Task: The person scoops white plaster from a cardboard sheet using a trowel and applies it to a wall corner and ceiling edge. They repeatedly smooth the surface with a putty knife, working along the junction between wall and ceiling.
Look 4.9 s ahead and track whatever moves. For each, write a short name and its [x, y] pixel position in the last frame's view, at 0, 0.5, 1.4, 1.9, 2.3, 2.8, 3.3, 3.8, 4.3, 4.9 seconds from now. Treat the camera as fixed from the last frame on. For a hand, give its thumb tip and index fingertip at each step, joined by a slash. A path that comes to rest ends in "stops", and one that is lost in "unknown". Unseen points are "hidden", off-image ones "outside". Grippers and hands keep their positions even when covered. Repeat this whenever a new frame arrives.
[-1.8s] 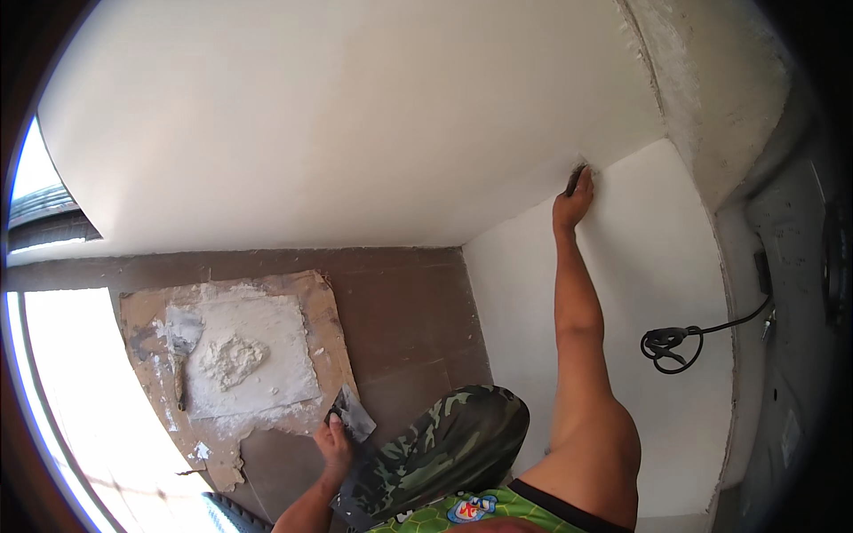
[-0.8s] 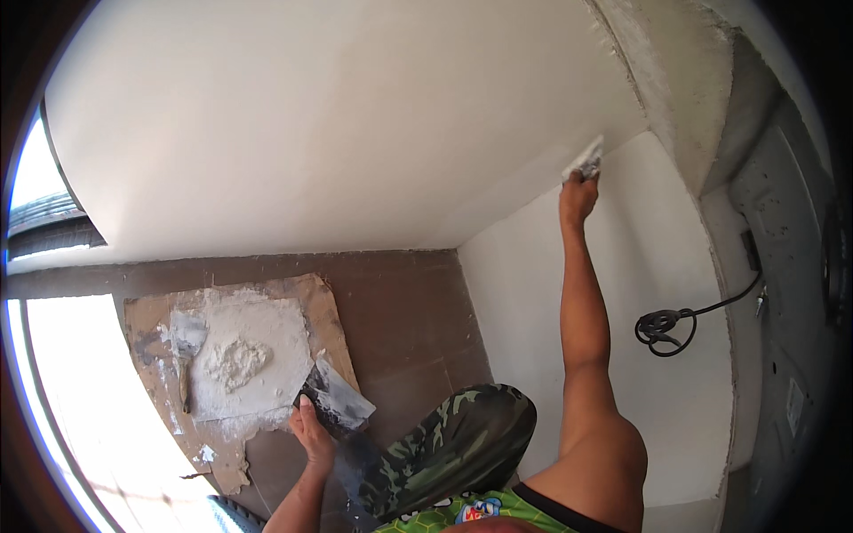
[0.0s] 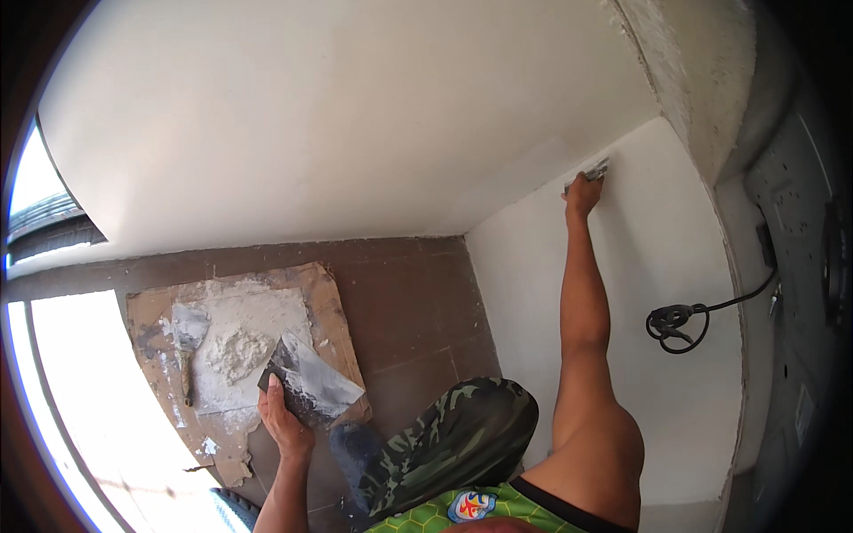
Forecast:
small metal plastering blade: [588, 175] [525, 140] [394, 304] [581, 176] [550, 146] [569, 177] [570, 179] [528, 151] [551, 158] [319, 345]
wide metal plastering blade: [311, 380] [323, 373] [346, 333] [354, 422] [357, 422] [356, 421] [355, 420] [356, 419] [354, 420] [273, 344]
left hand: [276, 383]/[284, 372] [287, 366]/[296, 354] [334, 365]/[341, 340] [333, 409]/[341, 409] [339, 413]/[344, 419] [337, 414]/[342, 412] [336, 413]/[342, 416] [336, 413]/[343, 418] [334, 413]/[340, 420] [240, 334]/[254, 324]
right hand: [578, 172]/[594, 166] [512, 154]/[525, 141] [417, 293]/[395, 291] [577, 173]/[588, 168] [534, 156]/[552, 148] [565, 168]/[575, 167] [563, 177]/[574, 174] [533, 160]/[547, 143] [536, 166]/[552, 158] [341, 354]/[313, 342]

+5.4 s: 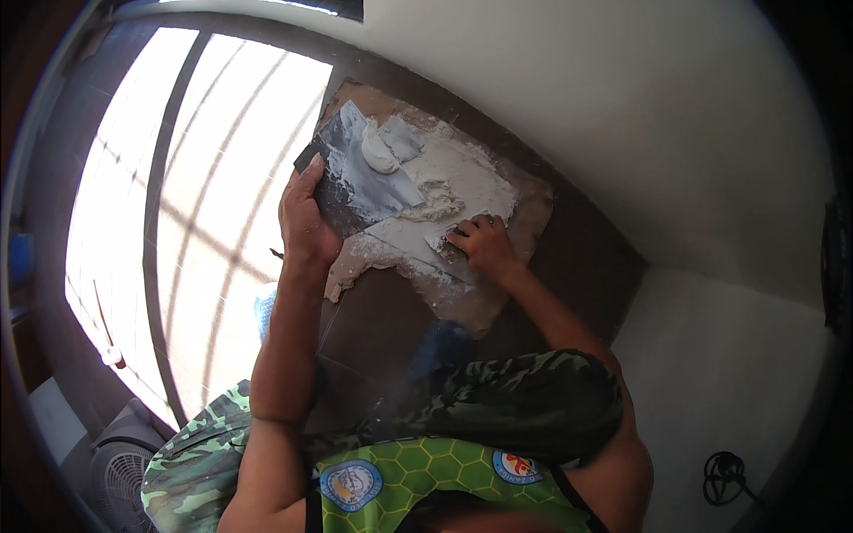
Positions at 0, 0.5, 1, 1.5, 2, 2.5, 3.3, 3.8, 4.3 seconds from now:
small metal plastering blade: [456, 240] [469, 246] [507, 233] [560, 216] [552, 239] [518, 217] [730, 299] [715, 245] [739, 275]
wide metal plastering blade: [356, 173] [366, 179] [455, 204] [485, 226] [440, 190] [461, 191] [334, 170] [360, 174] [345, 178]
left hand: [312, 158]/[327, 148] [330, 174]/[343, 169] [420, 193]/[430, 192] [458, 241]/[475, 219] [411, 163]/[423, 164] [428, 163]/[438, 161] [298, 154]/[308, 149] [324, 152]/[336, 148] [313, 160]/[325, 154]
right hand: [471, 247]/[454, 236] [479, 252]/[474, 236] [514, 232]/[514, 205] [591, 220]/[563, 208] [542, 269]/[538, 235] [528, 277]/[506, 246] [731, 291]/[735, 295] [704, 251]/[714, 250] [734, 265]/[747, 273]

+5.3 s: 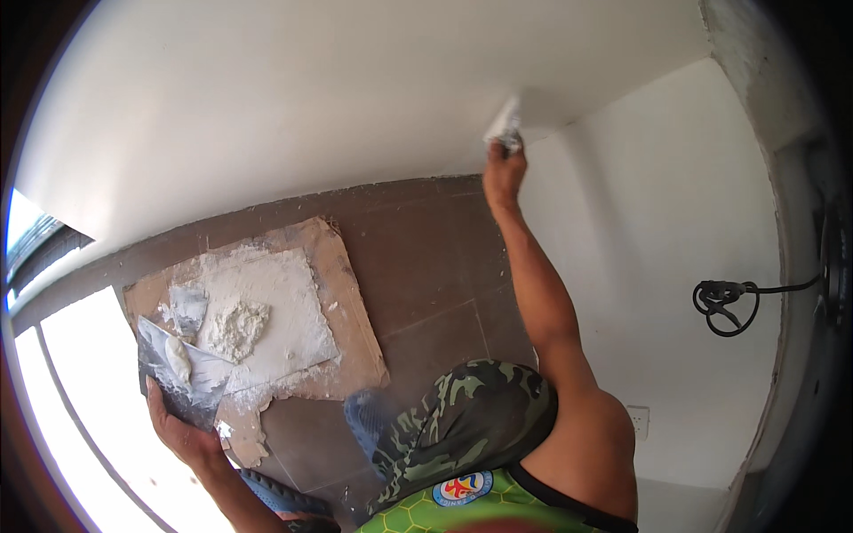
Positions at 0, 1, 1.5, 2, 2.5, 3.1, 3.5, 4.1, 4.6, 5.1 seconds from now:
small metal plastering blade: [505, 125] [515, 121] [551, 141] [547, 140] [536, 149] [490, 131] [490, 139] [512, 137] [492, 140] [512, 104]
wide metal plastering blade: [183, 370] [186, 377] [185, 372] [193, 371] [198, 373] [196, 374] [206, 382] [196, 383] [213, 378] [210, 382]
left hand: [150, 385]/[156, 365] [156, 386]/[162, 366] [154, 381]/[161, 362] [162, 379]/[169, 358] [167, 384]/[175, 361] [169, 384]/[177, 361] [172, 386]/[180, 363] [162, 389]/[172, 364] [177, 382]/[186, 355] [172, 384]/[180, 354]
right hand: [495, 141]/[512, 128] [497, 125]/[516, 112] [541, 133]/[556, 125] [529, 136]/[545, 129] [526, 147]/[539, 143] [474, 142]/[497, 131] [482, 129]/[492, 124] [501, 138]/[519, 129] [478, 140]/[501, 131] [489, 102]/[516, 96]

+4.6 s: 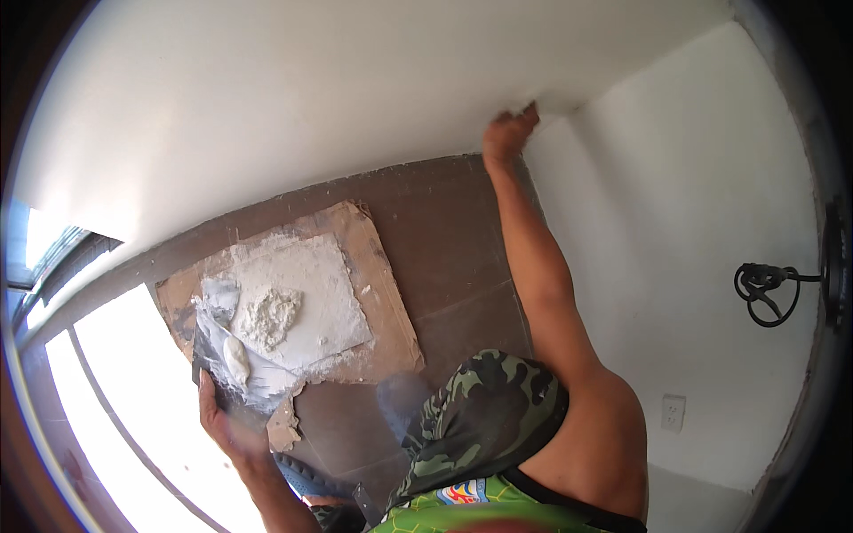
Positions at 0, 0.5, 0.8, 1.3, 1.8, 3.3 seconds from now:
small metal plastering blade: [521, 113] [537, 75] [507, 121] [413, 165] [353, 280] [435, 218]
wide metal plastering blade: [241, 366] [239, 370] [243, 374] [268, 329] [268, 309] [228, 320]
left hand: [205, 371]/[215, 345] [200, 373]/[209, 344] [204, 376]/[212, 349] [241, 326]/[254, 308] [244, 332]/[246, 314] [190, 330]/[194, 318]
right hand: [507, 114]/[529, 104] [513, 74]/[541, 66] [493, 122]/[514, 111] [418, 194]/[406, 185] [359, 277]/[341, 272] [435, 232]/[426, 211]

